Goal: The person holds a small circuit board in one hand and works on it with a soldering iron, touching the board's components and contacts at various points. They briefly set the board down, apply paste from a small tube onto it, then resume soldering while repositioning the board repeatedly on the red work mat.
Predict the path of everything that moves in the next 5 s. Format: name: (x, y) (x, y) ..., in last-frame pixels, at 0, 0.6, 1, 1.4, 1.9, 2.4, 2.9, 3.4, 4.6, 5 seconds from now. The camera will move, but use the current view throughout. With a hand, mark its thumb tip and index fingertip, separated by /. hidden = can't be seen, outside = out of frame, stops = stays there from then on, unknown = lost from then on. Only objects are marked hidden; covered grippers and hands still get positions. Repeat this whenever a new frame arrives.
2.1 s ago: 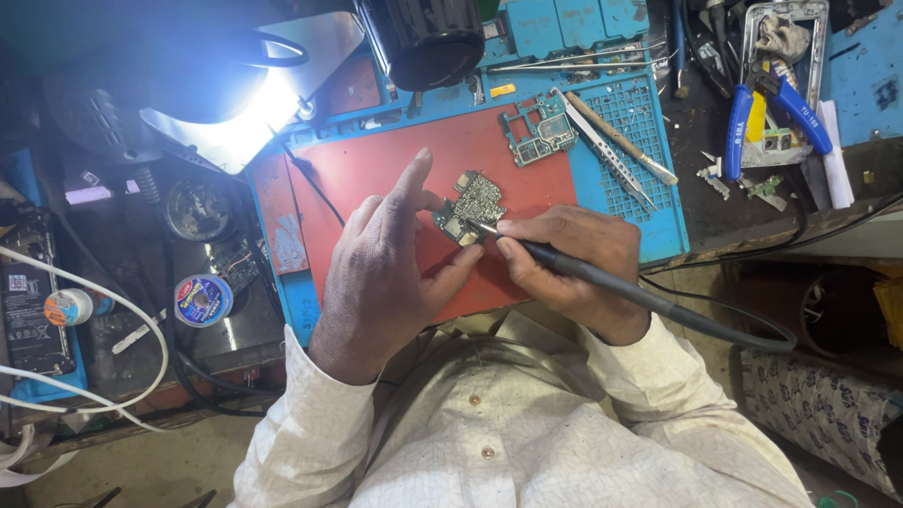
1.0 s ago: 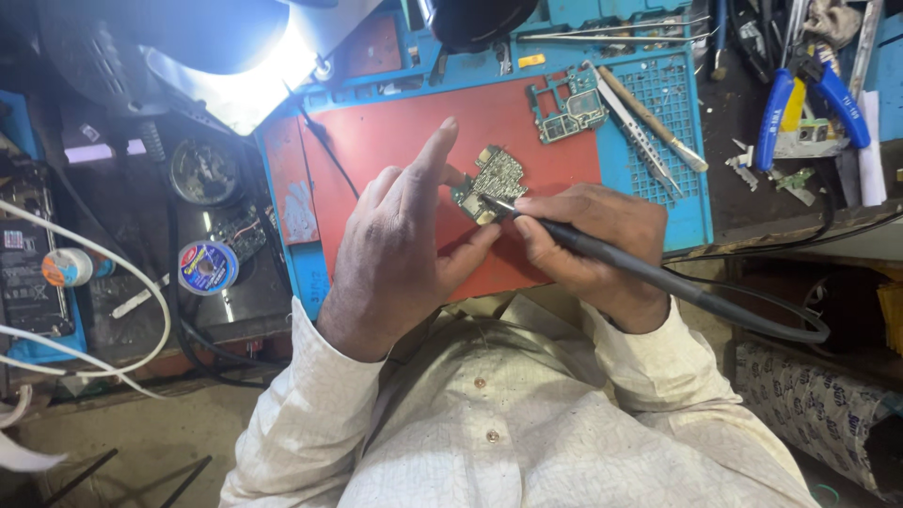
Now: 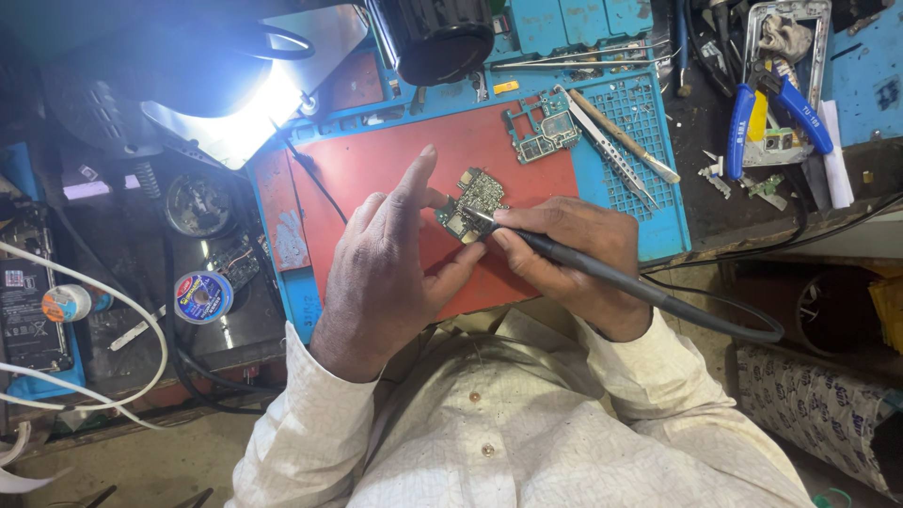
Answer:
right hand: (501, 237)/(503, 214) (500, 237)/(504, 211) (499, 237)/(504, 212) (499, 233)/(504, 210) (497, 239)/(499, 214) (499, 232)/(504, 207) (508, 221)/(513, 196) (502, 233)/(506, 209) stops

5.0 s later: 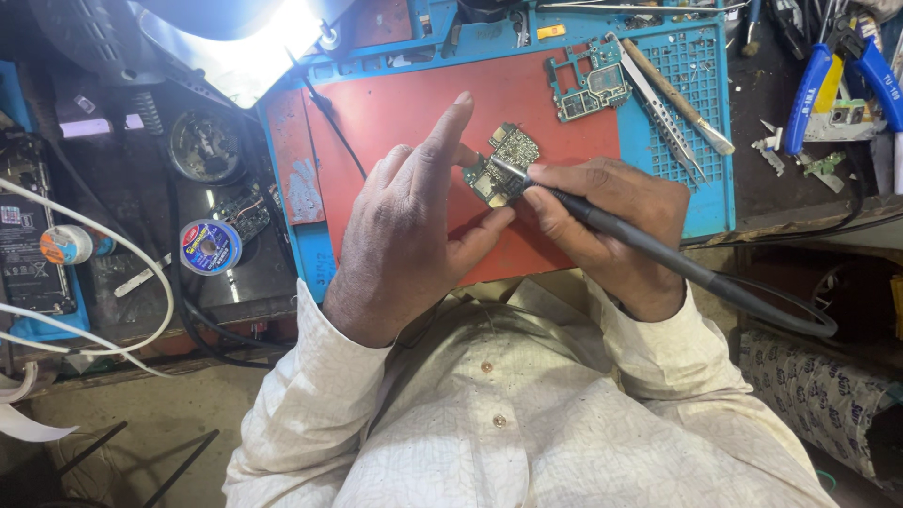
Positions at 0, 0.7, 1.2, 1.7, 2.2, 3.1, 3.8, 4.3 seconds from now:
black soldering iron: (635, 237) (634, 234) (672, 220) (674, 217) (652, 230) (652, 225) (647, 225) (660, 226)
right hand: (534, 195)/(540, 165) (534, 194)/(540, 164) (567, 181)/(574, 160) (565, 176)/(572, 159) (547, 188)/(554, 162) (548, 185)/(556, 159) (549, 185)/(555, 159) (552, 177)/(561, 153)

